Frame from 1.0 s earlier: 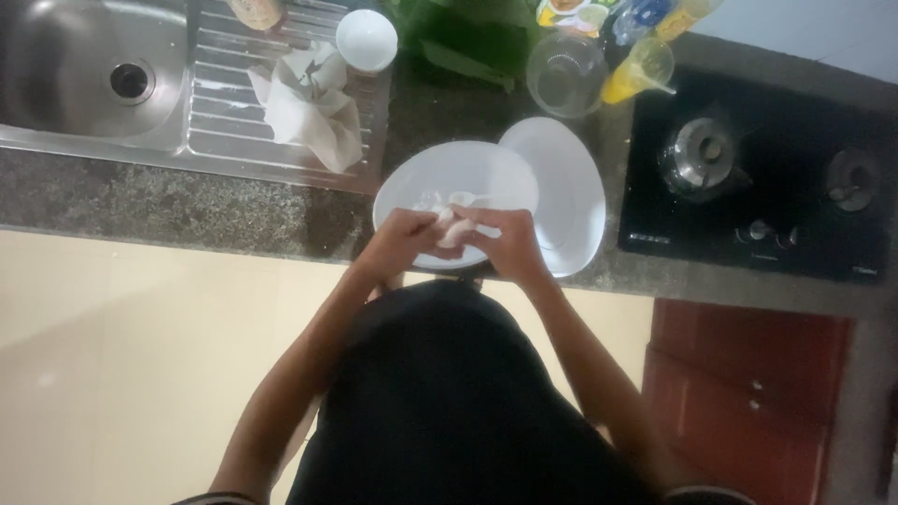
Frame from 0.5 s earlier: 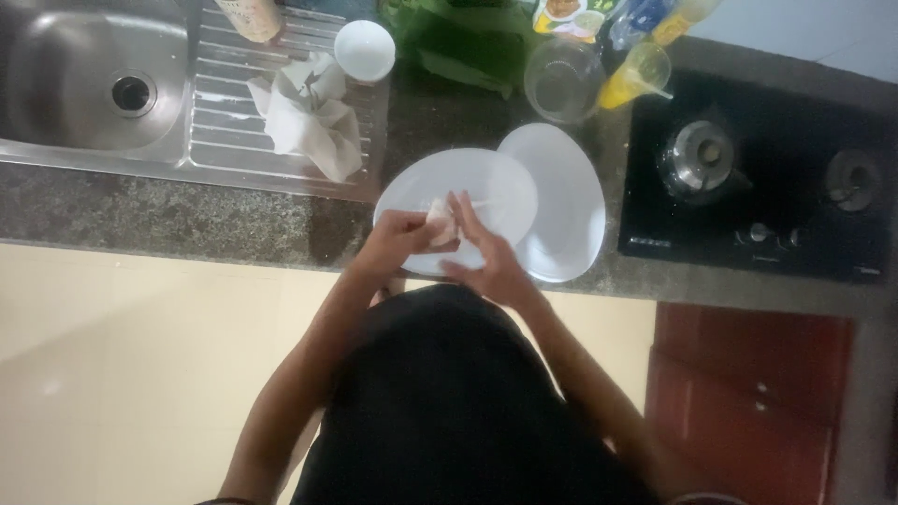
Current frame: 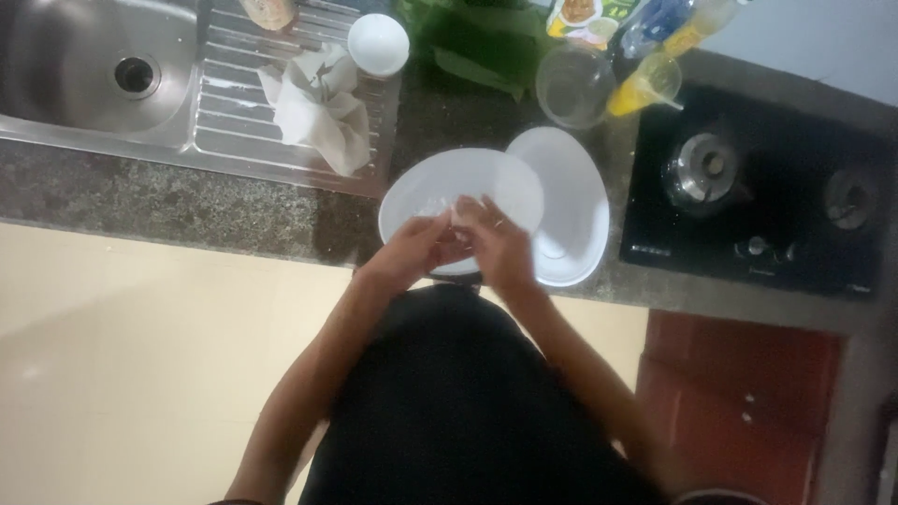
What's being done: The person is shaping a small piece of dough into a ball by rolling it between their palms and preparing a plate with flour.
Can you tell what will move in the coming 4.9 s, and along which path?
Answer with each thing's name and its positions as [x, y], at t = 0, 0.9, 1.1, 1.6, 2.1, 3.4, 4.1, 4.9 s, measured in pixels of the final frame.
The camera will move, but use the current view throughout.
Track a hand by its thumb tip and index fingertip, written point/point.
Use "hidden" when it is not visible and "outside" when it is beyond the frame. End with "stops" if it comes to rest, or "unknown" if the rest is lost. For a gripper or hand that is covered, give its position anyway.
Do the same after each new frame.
small piece of white dough: [452, 223] [452, 239] [449, 225] [457, 250] [445, 238] [462, 230] stops
left hand: [453, 210]/[477, 225] [461, 226]/[467, 255] [459, 221]/[464, 247] [467, 223]/[471, 254] [461, 217]/[466, 246] [468, 235]/[452, 260] [457, 194]/[497, 226] [452, 203]/[456, 222]
right hand: [462, 232]/[459, 207] [457, 245]/[454, 229] [449, 249]/[454, 226] [447, 259]/[453, 201] [426, 268]/[469, 205] [455, 247]/[457, 216] [454, 227]/[452, 213] [440, 231]/[478, 150]

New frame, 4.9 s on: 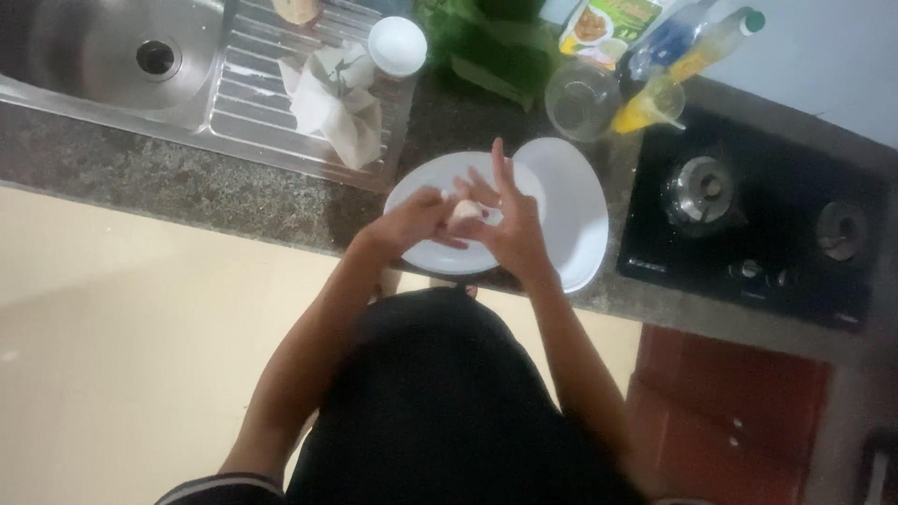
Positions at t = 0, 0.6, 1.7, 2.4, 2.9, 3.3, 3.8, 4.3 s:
small piece of white dough: [464, 215] [452, 219] [453, 235] [453, 229] [427, 214] [426, 224] [423, 236] [436, 217]
left hand: [460, 193]/[462, 213] [457, 205]/[455, 218] [453, 215]/[474, 239] [460, 213]/[476, 244] [437, 201]/[448, 228] [421, 196]/[450, 199] [436, 215]/[461, 231] [446, 232]/[444, 218]
right hand: [448, 217]/[490, 141] [420, 254]/[470, 188] [444, 239]/[466, 192] [462, 230]/[461, 225] [417, 269]/[431, 218] [408, 276]/[412, 226] [421, 256]/[420, 216] [440, 221]/[438, 220]

